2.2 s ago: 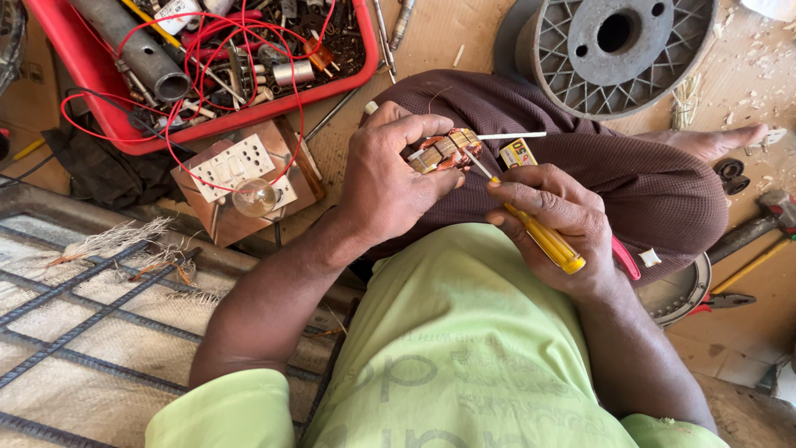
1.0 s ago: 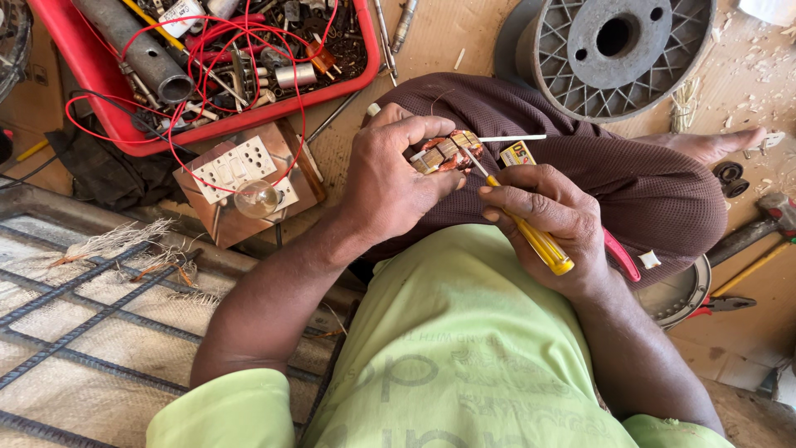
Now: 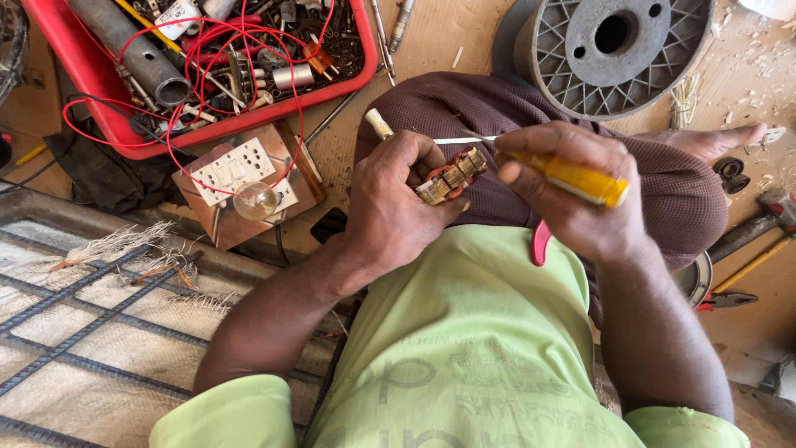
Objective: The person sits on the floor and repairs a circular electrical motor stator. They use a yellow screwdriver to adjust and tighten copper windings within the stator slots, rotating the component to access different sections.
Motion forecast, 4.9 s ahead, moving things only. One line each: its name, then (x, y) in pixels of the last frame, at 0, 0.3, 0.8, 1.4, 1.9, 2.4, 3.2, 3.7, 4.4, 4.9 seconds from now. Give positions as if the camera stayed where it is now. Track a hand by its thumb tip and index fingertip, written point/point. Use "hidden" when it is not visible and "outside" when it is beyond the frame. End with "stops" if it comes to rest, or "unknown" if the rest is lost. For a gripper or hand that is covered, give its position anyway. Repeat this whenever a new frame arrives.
copper-wound motor stator: (449, 177) (445, 176) (440, 161) (439, 158) (437, 158) (434, 155) (405, 192) (413, 204) (421, 182) (426, 156)
yellow screwdriver: (557, 172) (580, 155) (547, 218) (541, 216) (540, 220) (528, 216) (538, 214) (529, 220) (514, 226) (486, 226)
left hand: (464, 197)/(434, 165) (458, 200)/(446, 153) (455, 188)/(447, 135) (454, 186)/(445, 133) (452, 188)/(443, 135) (450, 182)/(440, 131) (411, 231)/(409, 173) (420, 243)/(419, 185) (437, 213)/(431, 160) (439, 178)/(429, 130)
right hand: (500, 172)/(507, 144) (537, 159)/(538, 133) (492, 222)/(499, 198) (489, 218)/(496, 194) (488, 218)/(495, 194) (480, 215)/(485, 193) (497, 232)/(499, 200) (478, 232)/(482, 211) (468, 226)/(473, 207) (457, 206)/(460, 192)

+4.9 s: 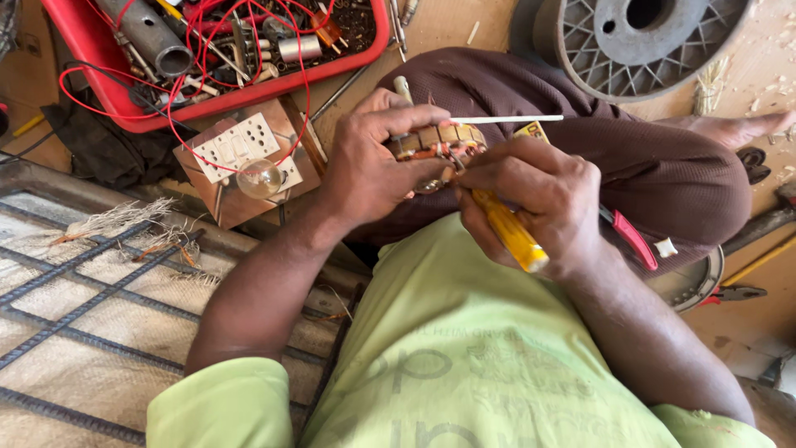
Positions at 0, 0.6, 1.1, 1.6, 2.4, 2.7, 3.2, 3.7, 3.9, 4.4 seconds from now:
copper-wound motor stator: (437, 144) (425, 165) (417, 204) (423, 214) (439, 148) (447, 157) (517, 247) (518, 238) (523, 240) (526, 244)
yellow screwdriver: (496, 215) (568, 199) (660, 176) (631, 230) (667, 193) (692, 202) (675, 245) (653, 243) (654, 241) (631, 253)
left hand: (448, 167)/(440, 117) (429, 182)/(419, 136) (417, 240)/(409, 189) (417, 266)/(416, 225) (445, 159)/(440, 97) (447, 134)/(445, 60) (521, 208)/(542, 180) (521, 200)/(542, 172) (526, 201)/(541, 173) (531, 207)/(543, 178)
right hand: (467, 195)/(471, 181) (501, 194)/(512, 174) (654, 197)/(659, 149) (627, 248)/(649, 240) (669, 211)/(679, 205) (716, 214)/(714, 203) (624, 253)/(663, 235) (597, 239)/(629, 223) (600, 237)/(633, 224) (583, 233)/(620, 229)

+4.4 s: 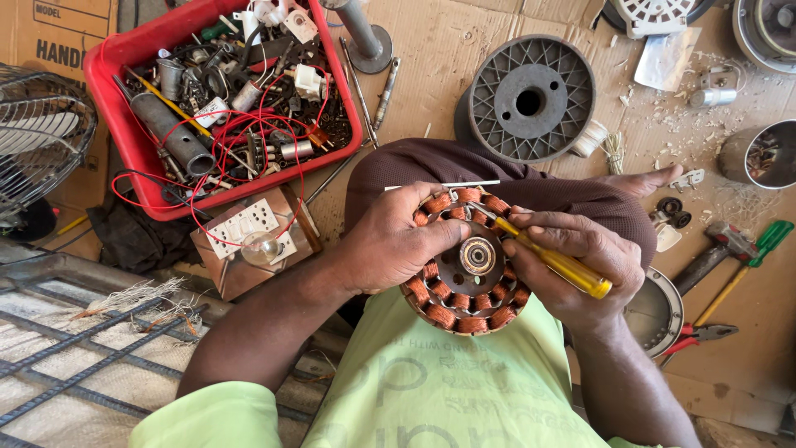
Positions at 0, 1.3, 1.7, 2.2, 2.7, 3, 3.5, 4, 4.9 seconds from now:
copper-wound motor stator: (469, 260) (460, 246) (458, 244) (452, 240) (438, 235) (421, 233) (422, 232) (426, 233) (427, 238)
yellow screwdriver: (547, 254) (543, 175) (547, 179) (533, 187) (551, 166) (550, 163) (519, 186) (505, 193) (510, 198)
left hand: (464, 227)/(475, 205) (446, 212)/(457, 192) (441, 209)/(452, 200) (436, 203)/(448, 198) (423, 200)/(443, 190) (410, 195)/(431, 181) (414, 198)/(439, 185) (419, 200)/(446, 187) (418, 202)/(445, 192)
right hand: (509, 244)/(533, 234) (495, 186)/(517, 169) (506, 191)/(519, 169) (490, 195)/(505, 178) (508, 167)/(531, 157) (509, 161)/(532, 154) (480, 190)/(497, 172) (473, 196)/(488, 180) (476, 202)/(490, 184)

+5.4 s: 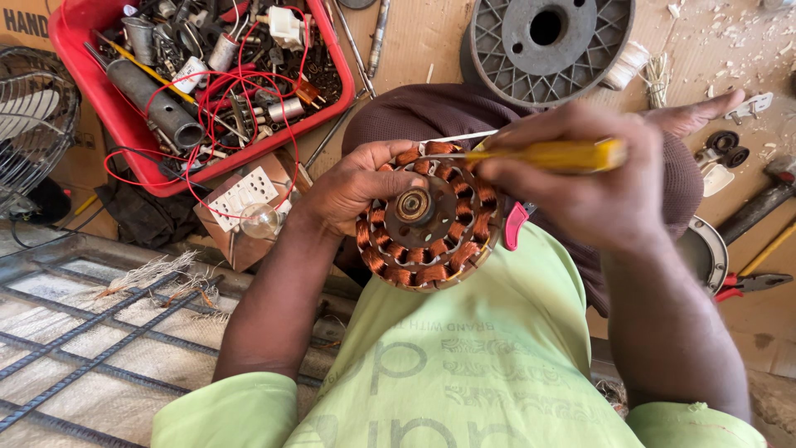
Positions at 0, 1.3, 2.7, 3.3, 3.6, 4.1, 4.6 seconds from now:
copper-wound motor stator: (428, 215) (402, 199) (398, 212) (399, 199) (392, 201) (378, 190) (375, 191)
yellow screwdriver: (537, 156) (437, 150) (438, 172) (436, 127) (431, 125) (411, 110) (402, 118)
left hand: (418, 179)/(449, 159) (404, 178)/(418, 152) (403, 198)/(398, 153) (389, 183)/(392, 140) (380, 184)/(360, 128) (354, 146)/(351, 131) (356, 148)/(353, 133)
right hand: (494, 166)/(511, 142) (429, 147)/(432, 133) (422, 161)/(425, 151) (405, 143)/(434, 143) (395, 141)/(417, 146) (376, 129)/(403, 135) (368, 130)/(402, 144)

